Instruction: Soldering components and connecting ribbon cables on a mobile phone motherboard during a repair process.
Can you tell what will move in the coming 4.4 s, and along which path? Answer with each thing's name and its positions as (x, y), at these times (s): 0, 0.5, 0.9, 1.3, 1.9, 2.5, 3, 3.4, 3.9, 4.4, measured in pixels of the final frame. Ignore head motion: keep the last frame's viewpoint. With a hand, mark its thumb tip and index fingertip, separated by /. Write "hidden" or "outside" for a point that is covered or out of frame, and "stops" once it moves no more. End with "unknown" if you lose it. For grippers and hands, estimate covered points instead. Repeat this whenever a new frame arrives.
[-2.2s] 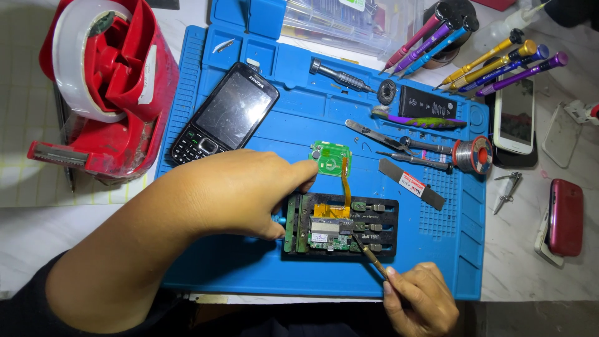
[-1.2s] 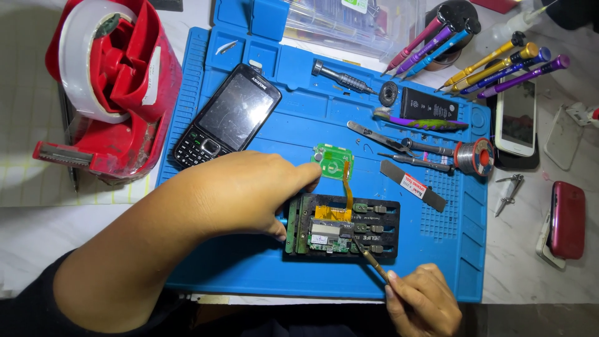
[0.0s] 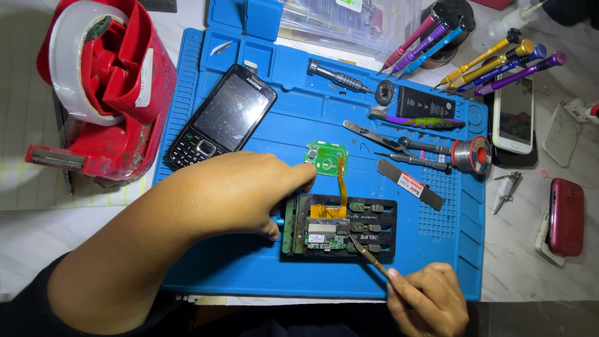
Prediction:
gold-handled craft knife: (376, 263) (376, 264) (380, 260) (386, 252) stops
right hand: (388, 284)/(390, 273) (386, 284)/(390, 274) (392, 278)/(394, 267) (400, 263)/(403, 253) stops

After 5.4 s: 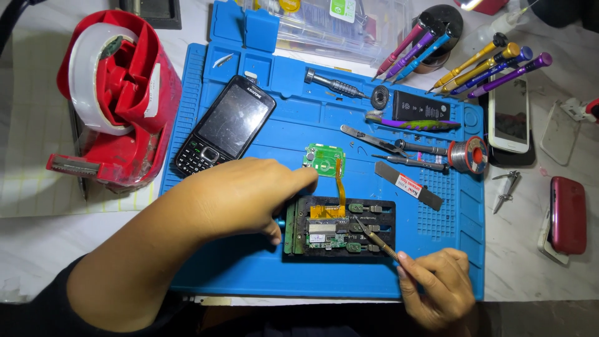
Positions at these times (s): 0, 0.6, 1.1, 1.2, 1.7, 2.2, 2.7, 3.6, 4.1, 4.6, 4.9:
black circuit board holder with clamped phone motherboard: (339, 229) (347, 233) (350, 234) stops
left hand: (267, 251)/(296, 197) (279, 242)/(310, 192) (281, 255)/(312, 194) (278, 247)/(310, 198) (277, 247)/(310, 198) (275, 237)/(303, 201) (276, 235)/(304, 200) (281, 235)/(304, 200) (281, 235)/(307, 201) (281, 235)/(306, 200) (286, 231)/(317, 199)
right hand: (400, 264)/(402, 254) (403, 268)/(403, 255) (404, 268)/(405, 255) (405, 268)/(404, 255) (404, 266)/(406, 253) (409, 265)/(408, 253) (413, 259)/(410, 249) (434, 259)/(414, 249) (430, 255)/(413, 245) (417, 254)/(412, 244) (418, 255)/(413, 246)

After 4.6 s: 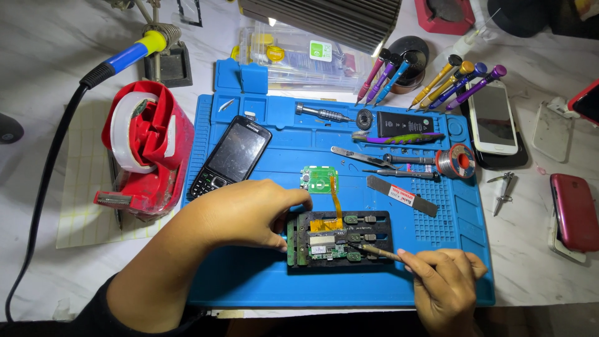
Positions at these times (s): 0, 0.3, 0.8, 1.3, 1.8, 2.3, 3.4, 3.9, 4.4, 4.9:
gold-handled craft knife: (387, 254) (388, 255) (397, 256) (411, 256) (392, 259) (394, 268) (382, 305) (388, 307) (402, 288) (419, 210)
black circuit board holder with clamped phone motherboard: (339, 241) (340, 241) (347, 237) (349, 233) (348, 234) (349, 234) (372, 250) (372, 249) (367, 237) (361, 234)
small green circuit board with orange ribbon cable: (319, 180) (319, 180) (324, 182) (324, 182) (321, 184) (326, 181) (347, 198) (347, 197) (342, 193) (342, 190)
left hand: (278, 250)/(300, 217) (282, 245)/(308, 214) (305, 239)/(314, 205) (287, 261)/(304, 200) (288, 263)/(290, 206) (289, 270)/(301, 206) (347, 317)/(326, 229) (349, 320)/(324, 232) (323, 289)/(311, 218) (324, 273)/(322, 214)
right hand: (411, 261)/(404, 251) (412, 261)/(406, 253) (412, 266)/(418, 256) (430, 267)/(433, 264) (410, 274)/(407, 264) (409, 279)/(406, 272) (389, 331)/(389, 317) (395, 332)/(393, 319) (412, 313)/(411, 304) (424, 239)/(421, 226)

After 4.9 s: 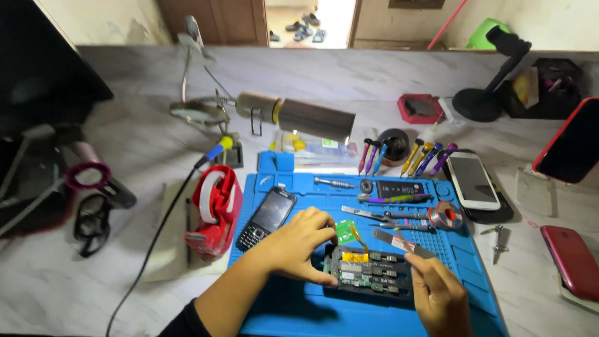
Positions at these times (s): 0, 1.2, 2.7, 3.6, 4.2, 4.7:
gold-handled craft knife: (408, 247) (416, 269) (452, 309) (401, 205) (396, 212) (384, 222)
small green circuit board with orange ribbon cable: (345, 231) (362, 243) (362, 234) (348, 230) (347, 236) (350, 237)
left hand: (332, 288)/(330, 246) (323, 219)/(312, 231) (368, 223)/(351, 234) (350, 211)/(347, 209) (346, 227)/(349, 220) (343, 233)/(347, 219)
right hand: (417, 272)/(411, 259) (421, 292)/(412, 280) (437, 306)/(438, 294) (409, 193)/(400, 202) (404, 194)/(401, 203) (388, 208)/(390, 210)

